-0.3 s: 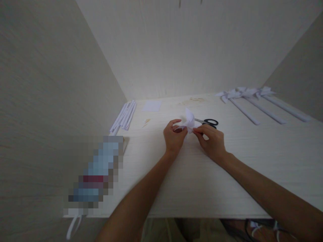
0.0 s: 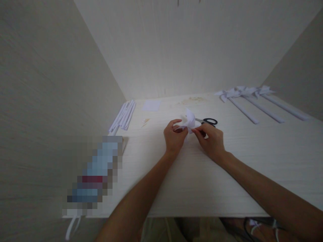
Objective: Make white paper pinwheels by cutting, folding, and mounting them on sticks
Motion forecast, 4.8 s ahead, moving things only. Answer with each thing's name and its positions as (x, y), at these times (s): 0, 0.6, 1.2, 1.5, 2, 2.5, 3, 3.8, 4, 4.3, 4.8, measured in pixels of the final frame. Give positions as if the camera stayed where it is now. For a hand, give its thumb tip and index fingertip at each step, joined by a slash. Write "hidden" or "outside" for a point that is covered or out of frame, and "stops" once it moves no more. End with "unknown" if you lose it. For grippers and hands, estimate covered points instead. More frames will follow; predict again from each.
left hand: (188, 129)/(183, 122) (188, 129)/(183, 122) (188, 129)/(183, 121) (189, 128)/(182, 120) (186, 126)/(181, 120) (186, 126)/(181, 119) (188, 127)/(180, 117) stops

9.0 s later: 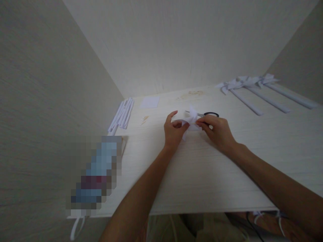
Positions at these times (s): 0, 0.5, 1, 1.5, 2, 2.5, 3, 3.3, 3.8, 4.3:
left hand: (189, 124)/(179, 112) (190, 124)/(178, 112) (190, 124)/(178, 112) (190, 124)/(179, 112) (189, 124)/(179, 113) (188, 124)/(179, 113) (189, 123)/(179, 113) (190, 122)/(180, 114) (190, 123)/(183, 116) (190, 123)/(188, 122)

